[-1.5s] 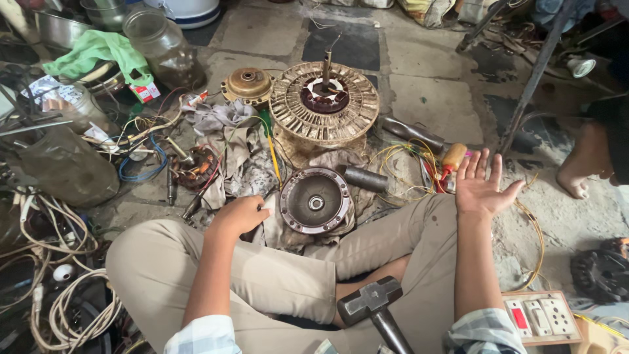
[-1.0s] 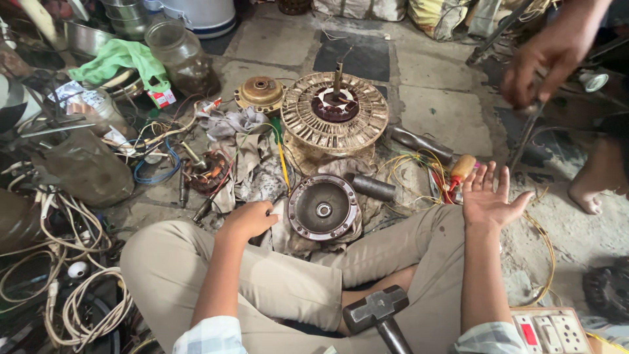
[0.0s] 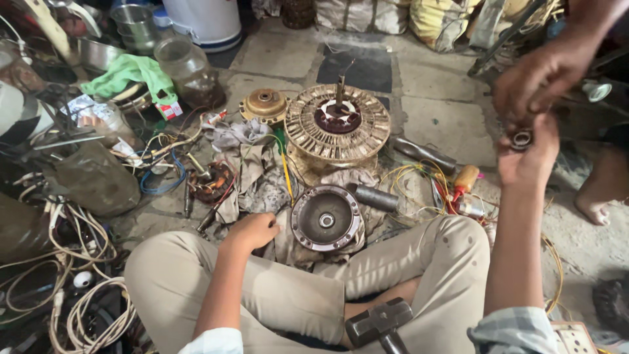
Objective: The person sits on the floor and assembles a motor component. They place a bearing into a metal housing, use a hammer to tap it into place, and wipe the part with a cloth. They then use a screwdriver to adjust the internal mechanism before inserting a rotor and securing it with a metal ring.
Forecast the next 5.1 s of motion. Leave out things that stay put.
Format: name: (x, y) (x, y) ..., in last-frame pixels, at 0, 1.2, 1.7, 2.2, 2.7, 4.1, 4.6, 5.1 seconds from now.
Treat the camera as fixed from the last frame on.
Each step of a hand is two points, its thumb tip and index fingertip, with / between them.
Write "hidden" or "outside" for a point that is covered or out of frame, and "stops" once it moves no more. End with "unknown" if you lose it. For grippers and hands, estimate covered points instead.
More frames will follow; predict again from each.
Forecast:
small steel ball bearing: (521, 139) hidden (359, 204) (344, 204) (345, 203) hidden hidden (361, 202)
left hand: (279, 228)/(272, 224) (295, 231)/(288, 226) (309, 200)/(317, 205) (313, 199)/(320, 206) (316, 198)/(323, 205) (315, 197)/(321, 207) (314, 197)/(304, 192) (304, 204)/(302, 203)
right hand: (546, 119)/(541, 110) (378, 199)/(378, 205) (380, 199)/(365, 205) (370, 197)/(342, 202) (368, 198)/(343, 203) (393, 162)/(361, 162) (369, 195)/(344, 202) (375, 196)/(363, 201)

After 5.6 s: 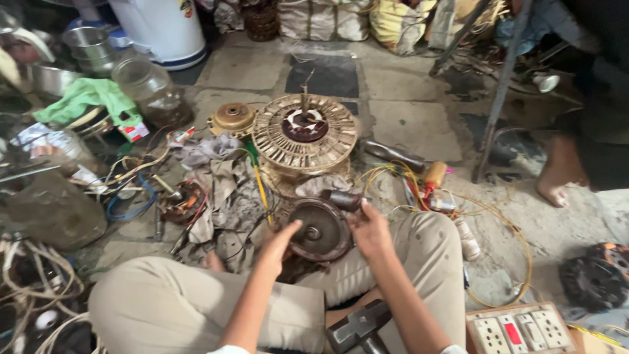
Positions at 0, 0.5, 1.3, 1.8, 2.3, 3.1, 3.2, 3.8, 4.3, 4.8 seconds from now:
small steel ball bearing: (381, 198) (435, 183) (413, 188) (419, 200) (395, 176) (404, 186) (404, 182) (408, 184) (411, 187) (396, 199)
dark brown motor end cover: (316, 229) (346, 213) (384, 177) stops
gold motor cover with silver interior: (233, 118) (233, 118) (233, 118) (236, 111) (181, 90) (346, 218) (346, 212) (331, 197) (266, 219) (249, 226)
left hand: (296, 226)/(293, 227) (323, 207)/(322, 211) (214, 122)/(206, 121) (233, 111)/(230, 118) (167, 87)/(157, 85) (331, 216)/(311, 210) (330, 215)/(317, 203) (313, 181)/(314, 192) (229, 208)/(247, 200) (237, 215)/(235, 208)
right hand: (365, 206)/(365, 199) (453, 188)/(431, 184) (414, 199)/(412, 192) (422, 213)/(419, 204) (396, 189)/(396, 177) (412, 191)/(399, 184) (412, 188)/(400, 181) (420, 187)/(406, 181) (395, 189)/(408, 187) (383, 201)/(396, 194)

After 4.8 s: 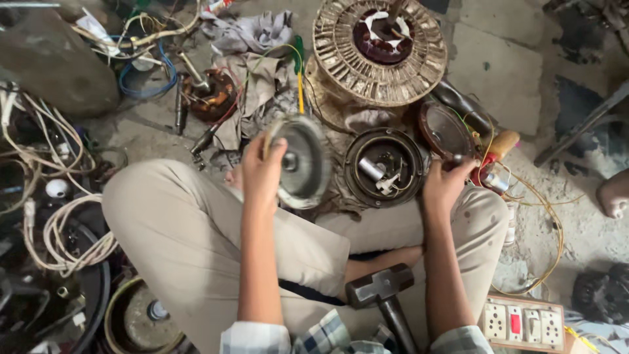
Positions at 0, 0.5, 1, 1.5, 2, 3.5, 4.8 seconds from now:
small steel ball bearing: (456, 161) (429, 146) (448, 160) (412, 146) (307, 172) (302, 173) (300, 177)
gold motor cover with silver interior: (295, 160) (306, 175) (310, 187) (285, 177) (291, 173) stops
left hand: (282, 143)/(278, 133) (287, 154)/(275, 144) (265, 148)/(246, 138) (264, 155)/(251, 147) (247, 140)/(251, 134) (261, 136)/(240, 130) (273, 148)/(257, 135)
right hand: (440, 159)/(457, 155) (429, 154)/(428, 151) (472, 166)/(467, 156) (414, 149)/(414, 145) (306, 185)/(302, 161) (301, 183)/(296, 159) (302, 184)/(293, 168)

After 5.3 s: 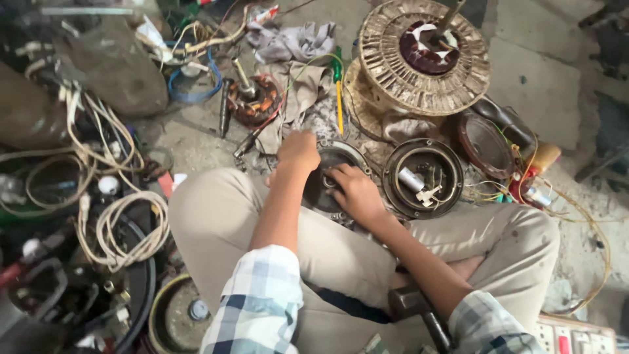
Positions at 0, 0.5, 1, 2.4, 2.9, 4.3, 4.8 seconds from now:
small steel ball bearing: (329, 179) (247, 100) (281, 123) (330, 163) stops
gold motor cover with silver interior: (331, 178) (243, 99) (279, 127) (330, 173) (334, 174) (327, 147) (323, 147)
steel hammer: (413, 301) (413, 301) (413, 301) (413, 301) (423, 293) (340, 124) (330, 130)
dirty beige rag: hidden (322, 179) (334, 189) stops
left hand: (308, 156)/(306, 146) (210, 111)/(189, 105) (252, 115)/(239, 103) (315, 149)/(304, 140) (310, 147)/(302, 142) (300, 138)/(294, 138) (298, 138)/(296, 134)
right hand: (333, 194)/(327, 173) (336, 166)/(346, 165) (337, 168)/(346, 164) (464, 265)/(469, 259) (424, 331)/(440, 317) (340, 144)/(359, 148) (334, 148)/(351, 148)

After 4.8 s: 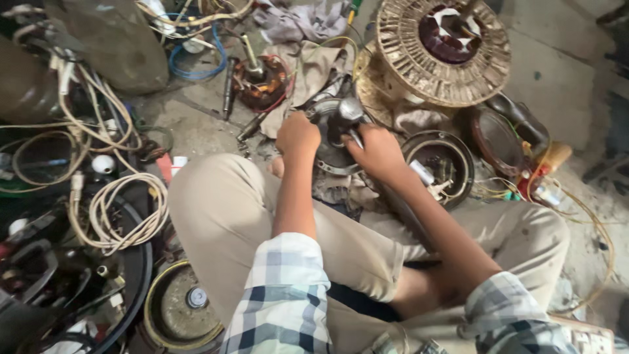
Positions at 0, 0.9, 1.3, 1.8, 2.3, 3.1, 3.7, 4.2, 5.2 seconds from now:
steel hammer: (345, 120) (354, 115) (366, 110) (344, 112) (350, 115) (347, 130) (351, 118) (359, 114) (346, 125)
right hand: (346, 139)/(364, 140) (350, 134)/(367, 137) (358, 133)/(369, 137) (342, 136)/(359, 138) (352, 131)/(369, 137) (349, 147)/(367, 149) (352, 131)/(372, 141) (357, 124)/(373, 131) (346, 148)/(363, 156)

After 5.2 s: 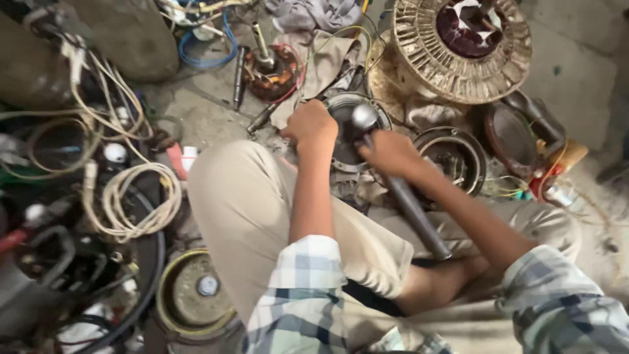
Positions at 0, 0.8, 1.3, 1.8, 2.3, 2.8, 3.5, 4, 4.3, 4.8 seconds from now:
gold motor cover with silver interior: (351, 132) (358, 141) (370, 144) (373, 149) (373, 149) (357, 133) (353, 129) (346, 123) (348, 124) (349, 130)
steel hammer: (361, 124) (468, 224) (437, 221) (493, 253) (443, 155) (373, 121) (371, 120) (358, 114) (362, 117) (358, 123)
left hand: (322, 125)/(317, 119) (352, 152)/(353, 135) (342, 113)/(331, 111) (350, 95)/(330, 87) (331, 93)/(314, 86) (325, 124)/(321, 119) (329, 122)/(322, 122) (314, 129)/(314, 141) (320, 121)/(309, 113) (314, 119)/(308, 109)
right hand: (360, 148)/(377, 157) (462, 246)/(458, 257) (432, 240)/(429, 252) (487, 285)/(471, 282) (435, 176)/(430, 189) (367, 142)/(384, 144) (363, 140)/(382, 146) (358, 135)/(376, 136) (359, 141)/(375, 140) (356, 142)/(373, 145)

